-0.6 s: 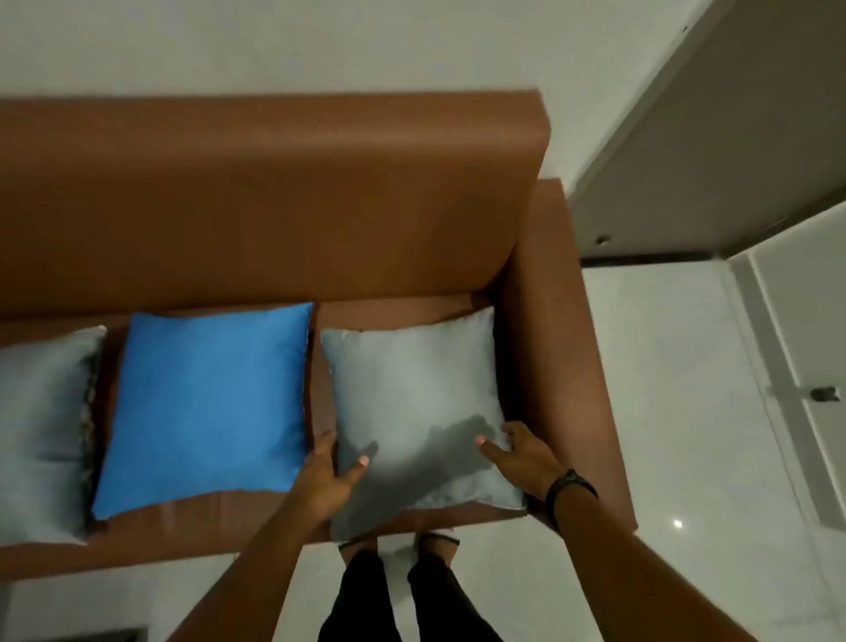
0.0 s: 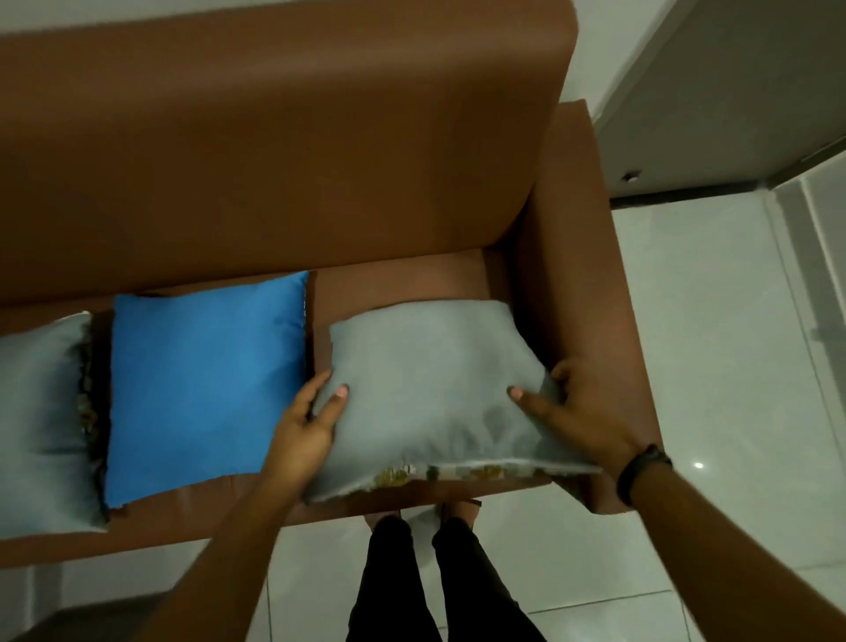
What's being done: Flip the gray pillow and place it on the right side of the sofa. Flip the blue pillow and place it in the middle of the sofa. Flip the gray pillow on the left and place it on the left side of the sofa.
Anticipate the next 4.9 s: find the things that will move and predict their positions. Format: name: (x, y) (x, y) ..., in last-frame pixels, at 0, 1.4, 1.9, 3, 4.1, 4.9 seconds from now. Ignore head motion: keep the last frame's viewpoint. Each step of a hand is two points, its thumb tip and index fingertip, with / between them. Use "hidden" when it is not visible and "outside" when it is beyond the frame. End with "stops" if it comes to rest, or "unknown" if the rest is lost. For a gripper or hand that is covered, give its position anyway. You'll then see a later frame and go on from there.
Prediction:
gray and cream floral pillow: (436, 394) (416, 238) (284, 330) stops
blue fan-patterned pillow: (205, 387) (205, 387) (223, 382) (174, 280) (243, 258) (243, 258)
gray and cream floral pillow: (46, 426) (46, 426) (46, 426) (46, 426) (98, 415) (28, 362)
left hand: (342, 383)/(333, 367) (412, 318)/(420, 254) (153, 424)/(120, 408) (13, 242)/(38, 250) outside outside
right hand: (510, 390)/(545, 381) (460, 298)/(442, 241) (293, 445)/(326, 420) (186, 194)/(243, 181) (37, 496)/(94, 446) outside

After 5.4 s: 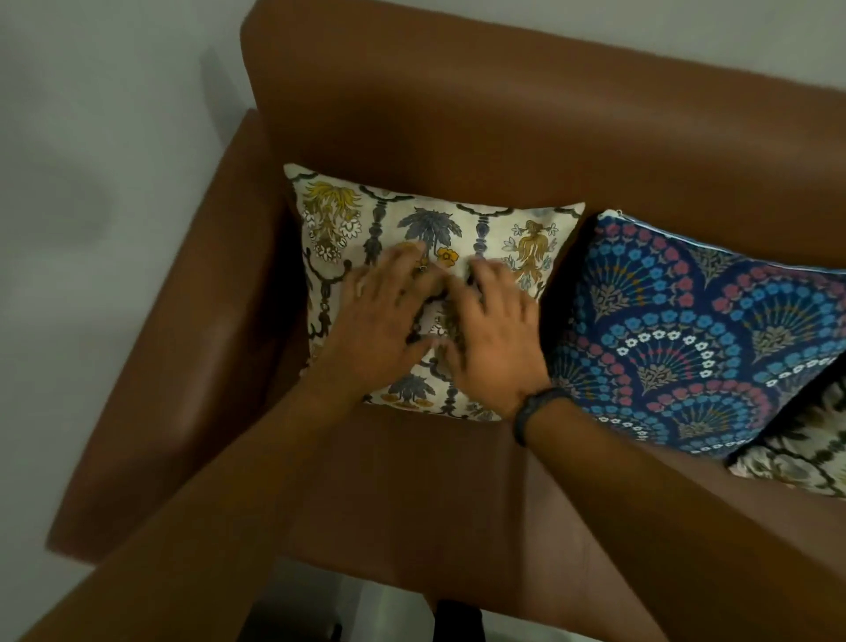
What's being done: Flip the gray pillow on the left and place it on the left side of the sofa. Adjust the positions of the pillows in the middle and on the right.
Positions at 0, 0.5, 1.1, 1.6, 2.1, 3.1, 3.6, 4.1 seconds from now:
gray and cream floral pillow: (806, 447) (806, 447) (806, 447) (806, 447) (806, 447) (806, 447) outside outside
blue fan-patterned pillow: (694, 338) (694, 338) (694, 338) (694, 338) (676, 341) (663, 304) (683, 314) (683, 314)
gray and cream floral pillow: (430, 294) (435, 292) (318, 254) (333, 258) (348, 284) (348, 284) hidden hidden
left hand: (443, 342)/(430, 259) (428, 358)/(400, 257) (344, 344)/(235, 333) (348, 348)/(274, 373) (645, 379)/(594, 278) (691, 385)/(620, 369) outside outside
right hand: (437, 340)/(456, 279) (430, 359)/(468, 267) (383, 270)/(332, 144) (398, 291)/(414, 183) (729, 352)/(836, 342) outside outside outside

